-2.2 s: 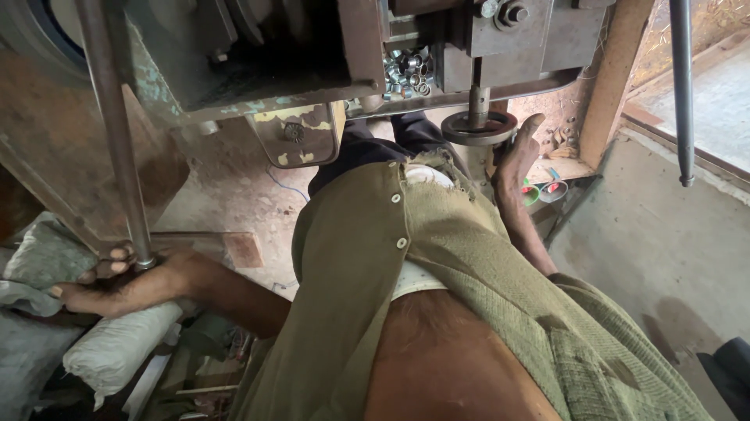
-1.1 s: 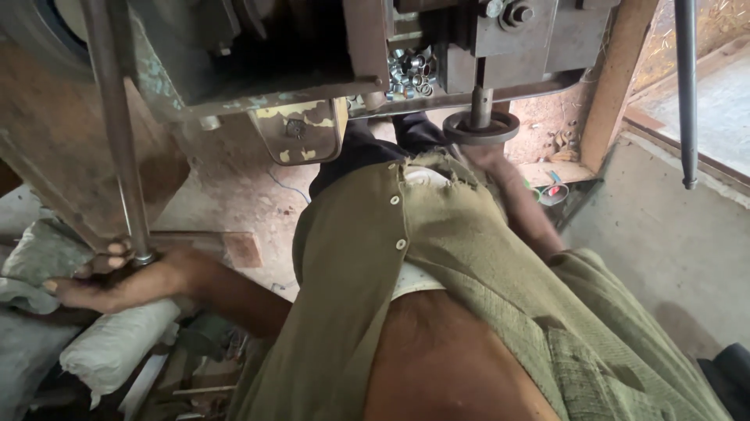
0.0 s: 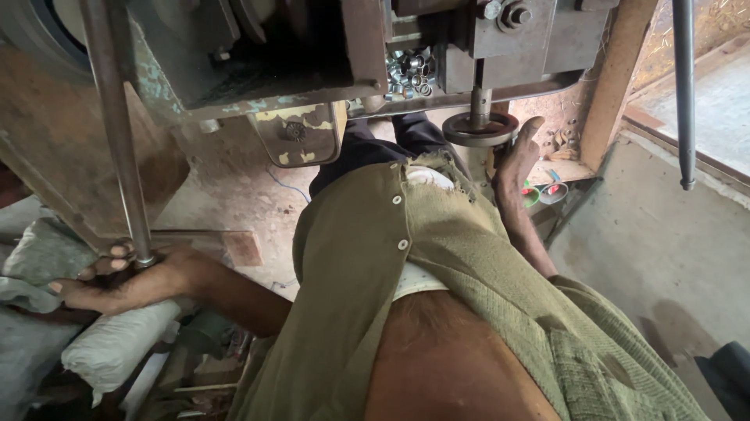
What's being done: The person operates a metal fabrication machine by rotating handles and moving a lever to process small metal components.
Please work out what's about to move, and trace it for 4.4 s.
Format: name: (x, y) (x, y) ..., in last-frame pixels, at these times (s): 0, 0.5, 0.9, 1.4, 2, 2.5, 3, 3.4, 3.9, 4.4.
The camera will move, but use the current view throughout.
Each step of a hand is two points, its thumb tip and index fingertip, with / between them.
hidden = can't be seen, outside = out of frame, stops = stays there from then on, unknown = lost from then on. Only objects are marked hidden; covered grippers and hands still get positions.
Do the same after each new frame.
long brownish steel lever: (118, 129) (127, 137) (136, 140) (125, 137) (120, 128) (122, 130) (119, 131) (133, 127) (121, 132) (124, 131)
left hand: (75, 306)/(61, 267) (84, 291)/(93, 272) (132, 242)/(76, 288) (68, 295)/(87, 266) (80, 302)/(70, 265) (66, 294)/(94, 272) (76, 300)/(63, 270) (127, 250)/(85, 280) (101, 298)/(53, 277) (71, 294)/(85, 264)
right hand: (544, 121)/(497, 139) (443, 131)/(446, 131) (456, 144)/(448, 137) (480, 148)/(475, 139) (529, 122)/(491, 122) (529, 120)/(495, 132) (494, 145)/(483, 148) (468, 130)/(456, 124) (455, 135)/(457, 123) (542, 120)/(495, 122)

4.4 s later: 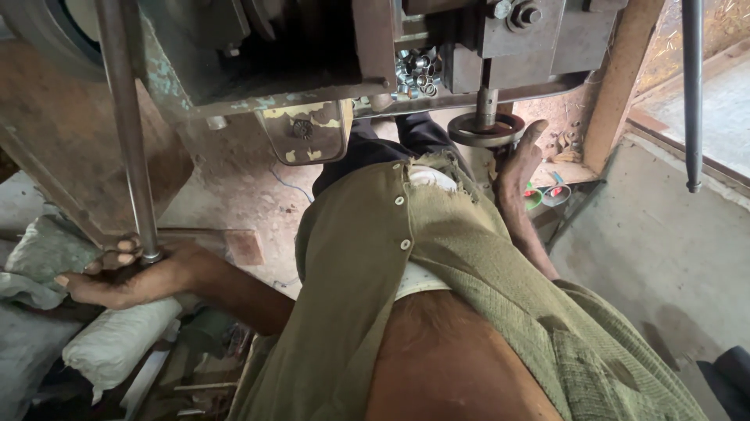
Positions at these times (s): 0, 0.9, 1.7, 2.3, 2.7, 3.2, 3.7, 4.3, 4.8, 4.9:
left hand: (74, 291)/(89, 261) (100, 297)/(66, 268) (113, 288)/(63, 276) (128, 268)/(70, 282) (124, 285)/(69, 278) (132, 254)/(73, 282) (135, 243)/(88, 285) (121, 251)/(68, 284) (121, 268)/(67, 284) (111, 276)/(74, 274)
right hand: (547, 122)/(499, 123) (501, 146)/(491, 147) (495, 140)/(490, 130) (545, 125)/(500, 126) (547, 122)/(498, 133) (490, 134)/(483, 129) (468, 153)/(462, 155) (489, 148)/(483, 135) (534, 130)/(498, 126) (543, 125)/(500, 125)

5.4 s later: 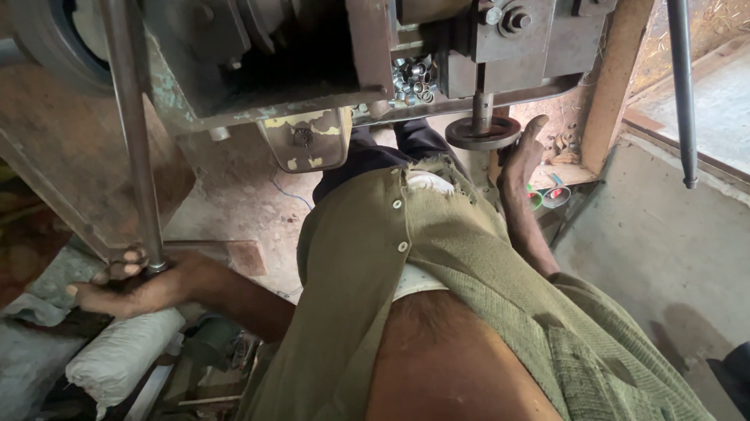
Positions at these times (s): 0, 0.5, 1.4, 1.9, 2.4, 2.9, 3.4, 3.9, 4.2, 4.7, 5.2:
long brownish steel lever: (135, 134) (139, 135) (137, 135) (138, 137) (142, 137) (147, 144) (150, 145) (139, 138) (134, 137) (133, 135) (140, 139)
left hand: (104, 298)/(90, 273) (124, 264)/(75, 287) (109, 294)/(73, 278) (118, 281)/(72, 283) (101, 304)/(89, 270) (122, 257)/(80, 287) (129, 245)/(75, 291) (133, 269)/(73, 293) (116, 286)/(64, 287) (89, 297)/(92, 276) (121, 272)/(78, 284)
right hand: (545, 116)/(503, 139) (495, 145)/(485, 144) (484, 135)/(481, 124) (541, 127)/(497, 135) (524, 126)/(496, 143) (495, 160)/(486, 150) (462, 144)/(454, 136) (460, 151)/(462, 134) (534, 131)/(495, 129) (546, 123)/(500, 142) (481, 142)/(474, 140)

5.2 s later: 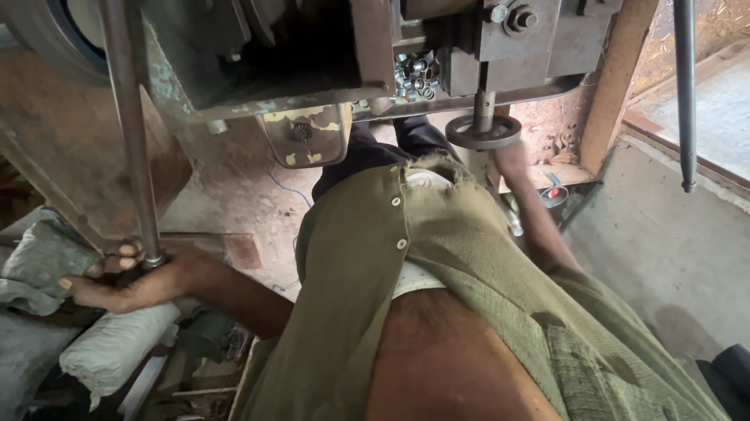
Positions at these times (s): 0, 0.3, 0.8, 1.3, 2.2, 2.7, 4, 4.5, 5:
left hand: (114, 266)/(69, 279) (130, 258)/(84, 282) (108, 265)/(78, 273) (111, 273)/(58, 284) (95, 290)/(78, 268) (116, 268)/(77, 277) (122, 262)/(70, 290) (127, 256)/(79, 288) (124, 250)/(69, 285)
right hand: (481, 138)/(474, 136) (458, 145)/(453, 141) (483, 147)/(479, 135) (530, 126)/(492, 135) (477, 136)/(470, 134) (471, 135)/(464, 126) (529, 123)/(497, 133) (497, 153)/(484, 147) (467, 138)/(463, 135)

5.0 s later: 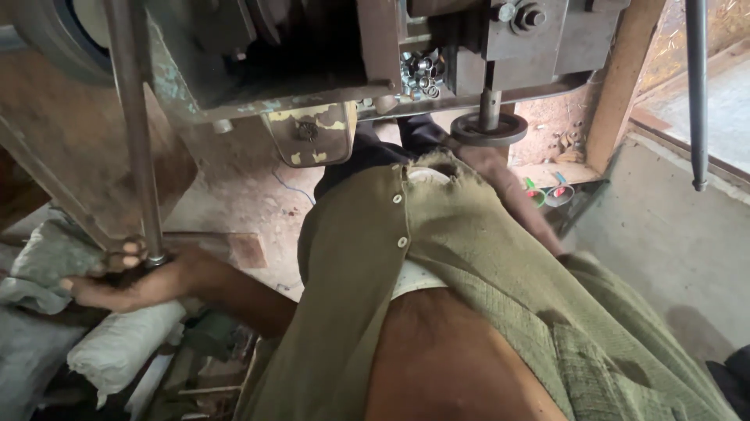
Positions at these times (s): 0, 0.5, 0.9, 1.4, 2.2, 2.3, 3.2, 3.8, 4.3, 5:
long brownish steel lever: (139, 130) (132, 132) (147, 129) (147, 142) (147, 145) (143, 138) (149, 125) (145, 122) (152, 123) (134, 125)
left hand: (129, 250)/(74, 283) (117, 267)/(64, 284) (104, 274)/(69, 269) (117, 258)/(78, 280) (120, 244)/(78, 288) (123, 239)/(74, 285) (124, 261)/(80, 277) (123, 262)/(70, 278) (150, 241)/(97, 282) (119, 257)/(71, 282)
right hand: (471, 138)/(466, 134) (468, 143)/(464, 136) (554, 120)/(506, 127) (469, 132)/(464, 143) (469, 134)/(460, 123) (466, 144)/(458, 134) (556, 122)/(508, 136) (475, 130)/(476, 130) (475, 135)/(464, 129) (483, 137)/(471, 142)

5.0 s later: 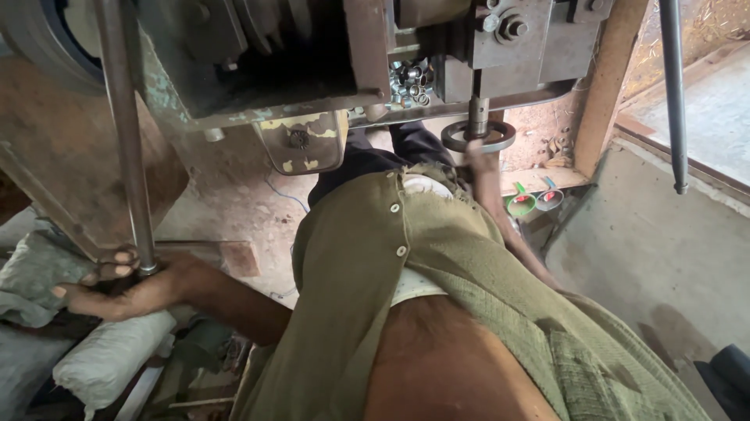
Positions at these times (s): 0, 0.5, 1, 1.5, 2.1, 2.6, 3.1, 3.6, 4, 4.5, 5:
long brownish steel lever: (128, 136) (128, 136) (133, 135) (146, 137) (135, 138) (133, 139) (134, 138) (137, 138) (143, 143) (138, 141) (135, 136)
left hand: (112, 268)/(63, 294) (110, 270)/(63, 293) (120, 256)/(75, 285) (136, 251)/(87, 296) (102, 278)/(58, 287) (102, 290)/(60, 285) (96, 296)/(71, 277) (101, 286)/(66, 284) (121, 267)/(73, 300) (116, 267)/(70, 295) (114, 304)/(60, 289)
right hand: (475, 144)/(463, 149) (536, 126)/(492, 138) (457, 136)/(458, 125) (470, 137)/(460, 132) (460, 141)/(467, 128) (538, 128)/(494, 127) (526, 129)/(494, 145) (488, 155)/(480, 149) (464, 145)/(455, 130) (458, 147)/(455, 142) (538, 127)/(493, 136)

